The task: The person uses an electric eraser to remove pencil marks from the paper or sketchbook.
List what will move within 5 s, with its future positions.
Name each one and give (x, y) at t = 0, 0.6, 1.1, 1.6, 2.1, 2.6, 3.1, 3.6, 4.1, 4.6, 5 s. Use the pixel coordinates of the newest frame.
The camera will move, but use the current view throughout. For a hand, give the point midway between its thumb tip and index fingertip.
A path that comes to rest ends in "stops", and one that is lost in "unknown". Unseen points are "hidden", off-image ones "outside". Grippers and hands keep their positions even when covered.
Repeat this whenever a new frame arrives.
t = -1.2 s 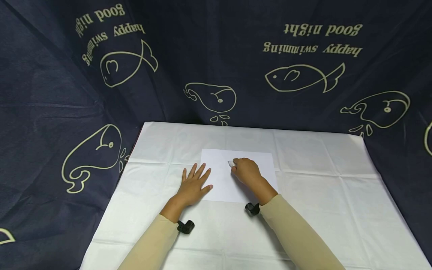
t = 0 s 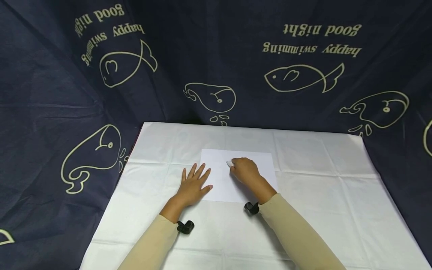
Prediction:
white electric eraser: (231, 164) (234, 165) (234, 164) (233, 164) (233, 165) (235, 163) (235, 165) (240, 164) (244, 164) (240, 165) (240, 165)
right hand: (236, 167) (238, 167) (238, 166) (237, 165) (238, 165) (239, 165) (240, 165) (244, 165) (249, 163) (245, 164) (244, 164)

